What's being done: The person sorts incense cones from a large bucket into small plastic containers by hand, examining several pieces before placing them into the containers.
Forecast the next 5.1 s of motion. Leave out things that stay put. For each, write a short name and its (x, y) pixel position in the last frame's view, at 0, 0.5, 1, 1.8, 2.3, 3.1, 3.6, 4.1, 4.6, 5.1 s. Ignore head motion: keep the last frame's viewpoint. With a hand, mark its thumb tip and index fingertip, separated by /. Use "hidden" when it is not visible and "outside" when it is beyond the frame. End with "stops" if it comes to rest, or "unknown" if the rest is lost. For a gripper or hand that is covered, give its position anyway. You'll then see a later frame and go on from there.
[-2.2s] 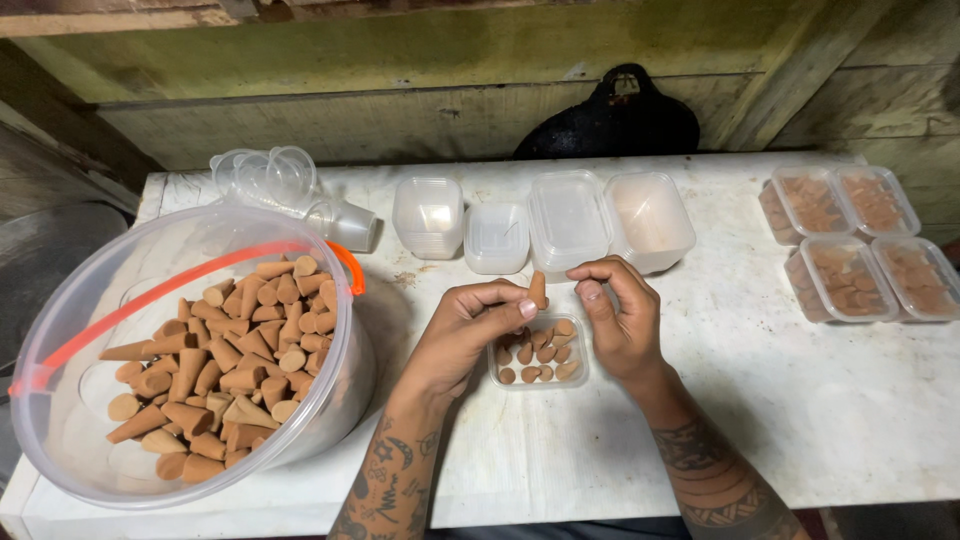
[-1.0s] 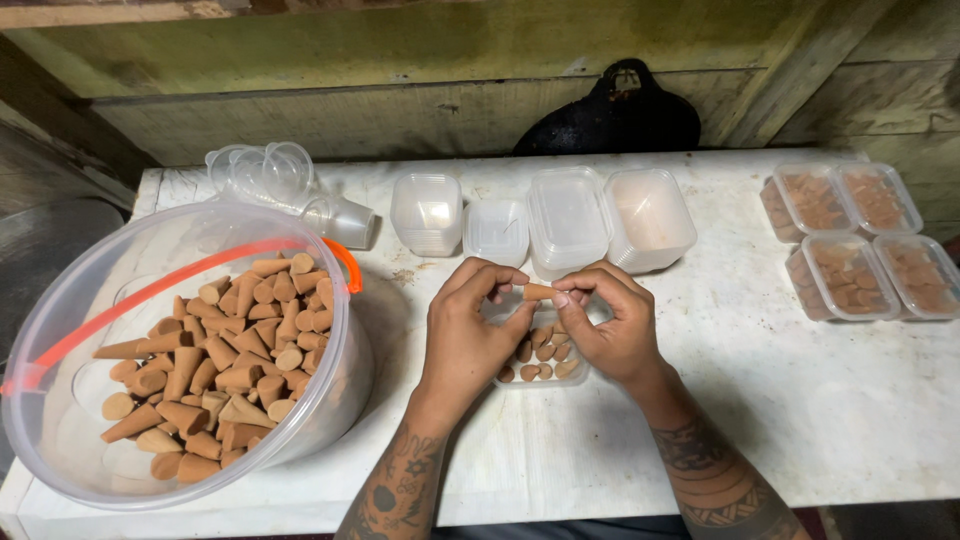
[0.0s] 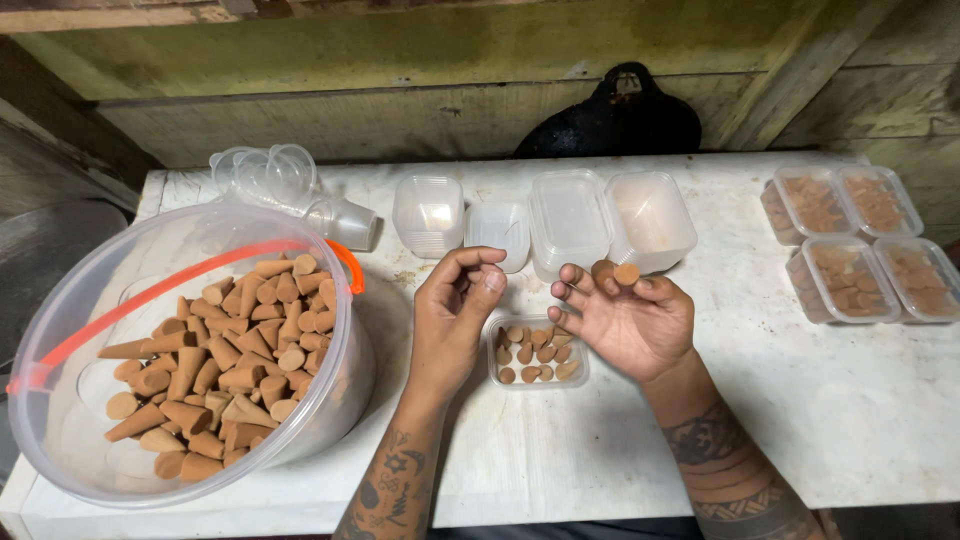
brown incense cone: (626, 274) (598, 266) (597, 272) (603, 283) (579, 308) (547, 294) (552, 301) stops
left hand: (496, 273)/(501, 253) (473, 264)/(500, 257) (457, 258)/(496, 261) (483, 269)/(500, 262) (571, 328)/(565, 294) (540, 306)/(532, 282) (541, 313)/(538, 289) (555, 326)/(553, 265) (548, 307)/(549, 289) (547, 317)/(551, 278)
right hand: (640, 283)/(618, 295) (617, 271)/(605, 290) (607, 274)/(610, 297) (588, 281)/(620, 310) (577, 291)/(611, 325) (617, 277)/(613, 271) (553, 318)/(570, 301) (554, 311)/(565, 301) (552, 319)/(585, 280) (561, 309)/(574, 297)

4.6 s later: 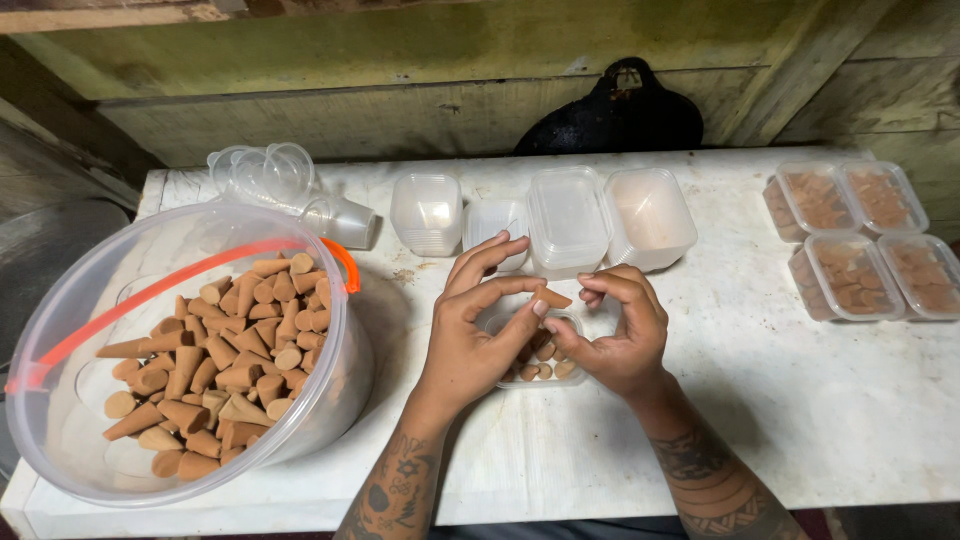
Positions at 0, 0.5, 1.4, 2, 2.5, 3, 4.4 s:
left hand: (544, 305)/(546, 287) (543, 315)/(547, 275) (538, 314)/(542, 290) (542, 316)/(542, 285) (538, 317)/(534, 289) (549, 313)/(537, 294) (563, 324)/(547, 290)
right hand: (549, 316)/(582, 278) (558, 306)/(571, 295) (559, 314)/(580, 280) (565, 307)/(574, 291) (555, 307)/(560, 291) (553, 304)/(559, 282) (543, 310)/(550, 295)

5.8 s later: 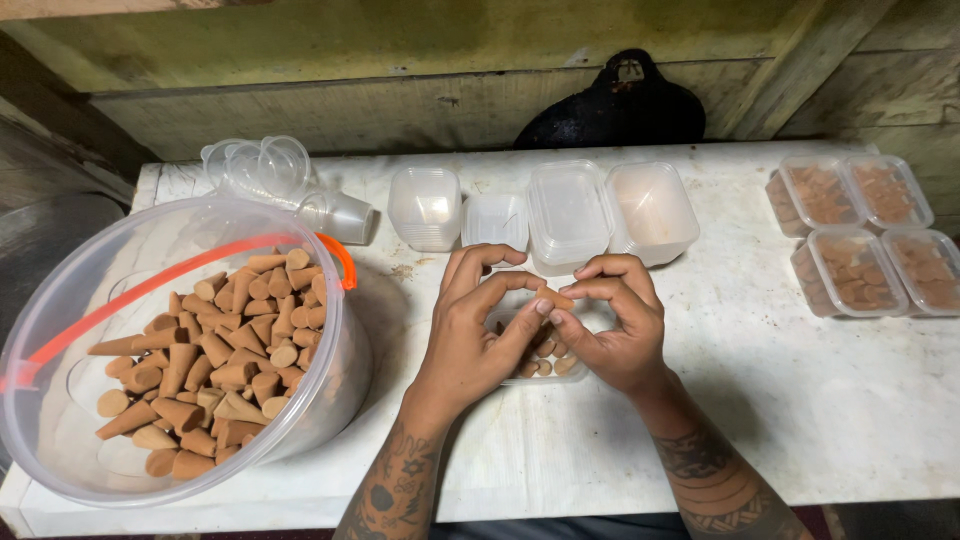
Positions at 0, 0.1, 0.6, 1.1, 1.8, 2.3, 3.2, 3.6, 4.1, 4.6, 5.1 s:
brown incense cone: (554, 299) (555, 297) (543, 296) (516, 313) (525, 299) (546, 294) (512, 307) (508, 333) (512, 343) stops
left hand: (548, 303)/(543, 289) (551, 309)/(544, 287) (546, 311)/(538, 284) (513, 327)/(516, 309) (519, 311)/(528, 285) (530, 313)/(535, 281) (502, 321)/(513, 295) (505, 348)/(512, 330) (510, 358)/(511, 350) (512, 359)/(511, 347) (510, 355)/(507, 343)
right hand: (555, 309)/(565, 294) (556, 307)/(565, 292) (548, 304)/(554, 288) (566, 277)/(570, 260) (534, 318)/(535, 307) (557, 298)/(557, 285) (553, 303)/(550, 287) (537, 347)/(536, 338) stops

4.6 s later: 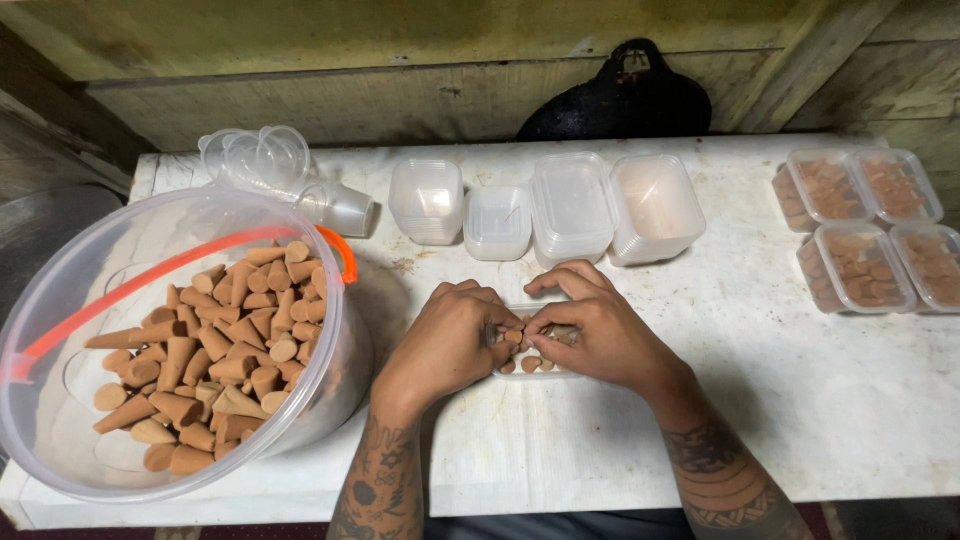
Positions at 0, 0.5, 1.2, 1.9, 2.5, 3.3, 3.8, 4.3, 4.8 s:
left hand: (514, 353)/(513, 342) (512, 350)/(509, 337) (518, 343)/(517, 323) (473, 258)/(479, 255) (487, 257)/(489, 253) (504, 276)/(507, 269) (518, 386)/(513, 386) (145, 353)/(147, 349) (57, 252)/(61, 261)
right hand: (534, 344)/(535, 340) (533, 344)/(535, 339) (534, 342)/(536, 337) (577, 280)/(581, 284) (565, 277)/(567, 278) (562, 281)/(565, 277) (558, 278)/(559, 272) (513, 262)/(513, 260) (152, 268)/(148, 254)

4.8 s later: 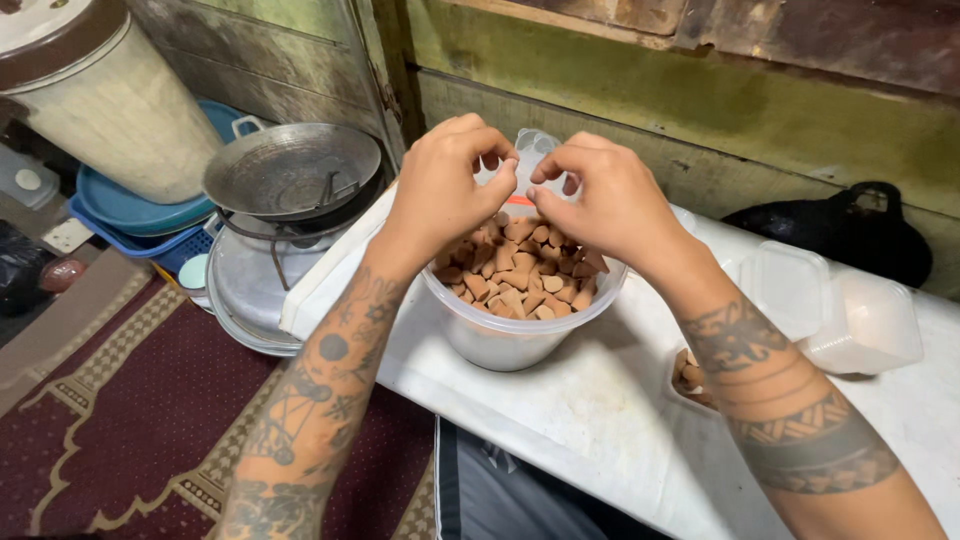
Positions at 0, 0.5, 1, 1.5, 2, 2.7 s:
left hand: (513, 162)/(506, 168) (497, 194)/(486, 204) (491, 231)/(482, 237) (492, 246)/(479, 230) (490, 221)/(490, 217) (486, 234)/(475, 232)
right hand: (543, 193)/(543, 185) (538, 218)/(541, 219) (541, 219)/(538, 220) (538, 218)/(539, 214) (535, 215)/(537, 212) (535, 207)/(537, 207)

